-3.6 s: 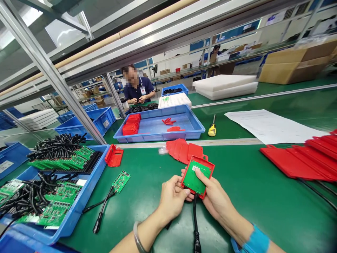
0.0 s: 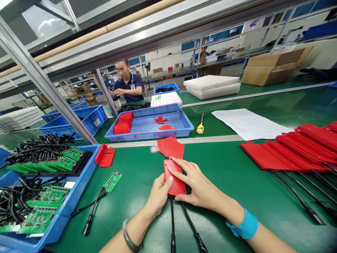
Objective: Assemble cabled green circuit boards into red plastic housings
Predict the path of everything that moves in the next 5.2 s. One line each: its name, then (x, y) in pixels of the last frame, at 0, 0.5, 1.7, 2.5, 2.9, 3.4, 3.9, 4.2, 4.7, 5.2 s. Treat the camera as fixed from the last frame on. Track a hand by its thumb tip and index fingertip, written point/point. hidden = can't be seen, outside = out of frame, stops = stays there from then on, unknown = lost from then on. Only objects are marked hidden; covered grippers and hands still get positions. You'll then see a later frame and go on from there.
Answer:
red plastic housing: (174, 180) (178, 181) (183, 199) (171, 185) (173, 188) (170, 186) (170, 187) (170, 189) (171, 177) (167, 185)
red plastic lid: (175, 177) (178, 179) (185, 196) (172, 182) (173, 185) (170, 184) (170, 183) (170, 186) (171, 175) (166, 183)
left hand: (173, 176)/(178, 173) (176, 180)/(181, 171) (197, 220)/(197, 201) (177, 185)/(180, 184) (178, 186)/(178, 187) (179, 186)/(180, 183) (170, 183)/(170, 185) (176, 193)/(175, 185) (181, 205)/(180, 180) (163, 174)/(166, 169)
right hand: (176, 197)/(168, 168) (183, 166)/(173, 160) (173, 181)/(176, 187) (180, 190)/(177, 186) (179, 176)/(180, 183) (177, 182)/(178, 188) (174, 188)/(174, 185) (176, 189)/(176, 186) (179, 177)/(168, 172) (175, 185)/(163, 178)

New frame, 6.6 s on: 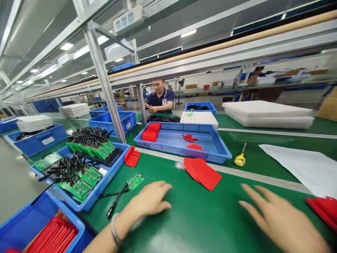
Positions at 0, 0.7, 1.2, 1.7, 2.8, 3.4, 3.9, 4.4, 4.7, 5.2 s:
green circuit board with cables: (135, 181) (194, 195) (191, 193) (190, 193) (194, 191) (186, 197) (185, 200) (188, 203) (188, 203) (173, 190)
red plastic housing: (129, 155) (129, 155) (129, 155) (133, 152) (186, 195) (183, 193) (185, 196) (188, 200) (188, 200) (173, 187)
red plastic housing: (133, 159) (133, 159) (139, 160) (143, 164) stops
left hand: (170, 209)/(174, 189) (168, 186)/(169, 175) (149, 170)/(144, 161) (130, 150)/(130, 151) (189, 196)/(184, 172) (185, 185)/(176, 173) (187, 187)/(182, 173) (193, 195)/(189, 176) (191, 193)/(190, 177) (175, 179)/(178, 174)

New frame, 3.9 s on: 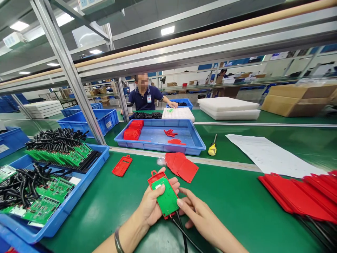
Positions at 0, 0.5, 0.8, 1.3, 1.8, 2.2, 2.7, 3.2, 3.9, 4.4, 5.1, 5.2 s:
green circuit board with cables: (166, 196) (168, 200) (168, 199) (154, 188) (154, 189) (156, 191) (155, 192) (157, 193) (154, 192) (156, 190) stops
red plastic housing: (164, 195) (167, 198) (167, 198) (152, 187) (152, 188) (155, 190) (154, 191) (157, 191) (154, 190) stops
left hand: (165, 185)/(161, 170) (171, 193)/(168, 172) (169, 191)/(169, 173) (154, 178)/(157, 172) (151, 177)/(154, 174) (153, 180)/(156, 177) (153, 181)/(157, 176) (155, 181)/(160, 177) (153, 182)/(156, 175) (157, 184)/(162, 175) (155, 184)/(159, 175) (155, 184)/(159, 175)
right hand: (176, 199)/(171, 193) (173, 202)/(168, 218) (172, 200)/(166, 215) (168, 211)/(170, 207) (169, 214)/(166, 220) (170, 213)/(165, 214) (170, 215)/(169, 219) (176, 205)/(177, 218) (172, 201)/(174, 218) (172, 201)/(169, 207) (170, 198)/(169, 216) (170, 199)/(171, 217)

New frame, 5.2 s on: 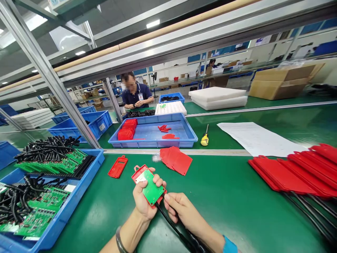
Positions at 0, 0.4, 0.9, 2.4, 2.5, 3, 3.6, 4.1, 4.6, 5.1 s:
green circuit board with cables: (150, 187) (154, 188) (152, 187) (159, 178) (159, 177) (157, 177) (165, 183) (172, 190) (175, 189) (177, 185)
red plastic housing: (149, 186) (153, 187) (151, 186) (157, 178) (158, 177) (156, 177) (164, 181) (172, 188) (175, 187) (178, 184)
left hand: (148, 181)/(152, 172) (155, 185)/(160, 174) (151, 182)/(155, 172) (166, 183)/(167, 182) (166, 183)/(168, 182) (165, 182)/(166, 183) (173, 191)/(168, 182) (176, 196)/(175, 182) (182, 199)/(179, 186) (179, 195)/(171, 194)
right hand: (164, 194)/(166, 211) (164, 191)/(160, 193) (163, 200)/(163, 202) (174, 188)/(178, 199) (174, 188)/(177, 201) (173, 186)/(173, 200) (170, 192)/(173, 196) (175, 185)/(169, 177) (176, 183)/(172, 177) (179, 181)/(176, 176)

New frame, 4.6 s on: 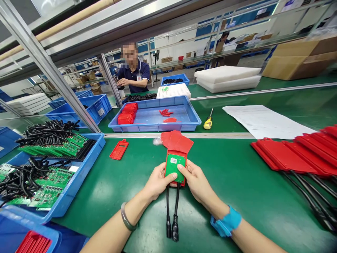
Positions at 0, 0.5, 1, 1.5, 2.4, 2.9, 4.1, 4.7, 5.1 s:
green circuit board with cables: (175, 169) (178, 165) (175, 169) (163, 160) (160, 159) (166, 164) hidden hidden hidden
red plastic housing: (176, 167) (179, 164) (175, 168) (163, 160) (161, 160) (166, 165) (173, 172) (183, 175) (182, 189)
red plastic lid: (184, 145) (184, 145) (184, 145) (184, 145) (184, 145) (185, 148) (173, 169) (184, 173) (183, 186)
left hand: (182, 178)/(180, 166) (180, 174)/(171, 173) (182, 178)/(181, 173) (171, 168)/(172, 166) (169, 165)/(169, 163) (172, 167)/(174, 166) (171, 166)/(178, 166) (175, 173)/(181, 176) (193, 206)/(196, 193)
right hand: (178, 163)/(173, 158) (181, 162)/(177, 157) (177, 163)/(172, 159) (167, 177)/(163, 164) (178, 158)/(183, 144) (181, 160)/(182, 138) (177, 176)/(174, 155) (185, 160)/(179, 163) (173, 169)/(171, 175)

